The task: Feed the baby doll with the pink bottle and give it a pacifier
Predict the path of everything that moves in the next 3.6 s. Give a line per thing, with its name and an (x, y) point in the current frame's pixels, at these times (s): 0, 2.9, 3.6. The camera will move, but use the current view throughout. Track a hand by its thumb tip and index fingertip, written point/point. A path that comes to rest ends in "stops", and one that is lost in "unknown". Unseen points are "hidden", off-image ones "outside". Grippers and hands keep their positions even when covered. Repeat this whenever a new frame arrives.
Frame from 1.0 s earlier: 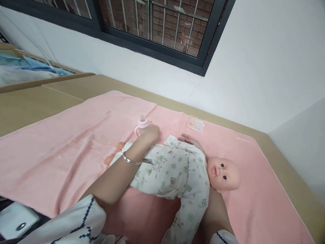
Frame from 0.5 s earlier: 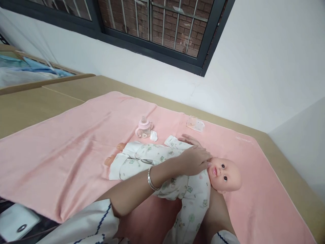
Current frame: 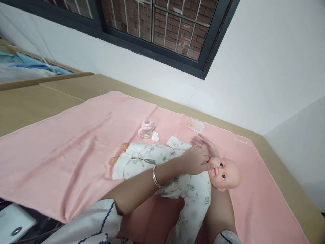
baby doll in white printed onesie: (180, 173) hidden (173, 166)
pink baby bottle: (147, 129) (156, 125) (208, 143)
right hand: (202, 143)/(201, 140) (159, 124)/(158, 119) (211, 143)/(210, 138)

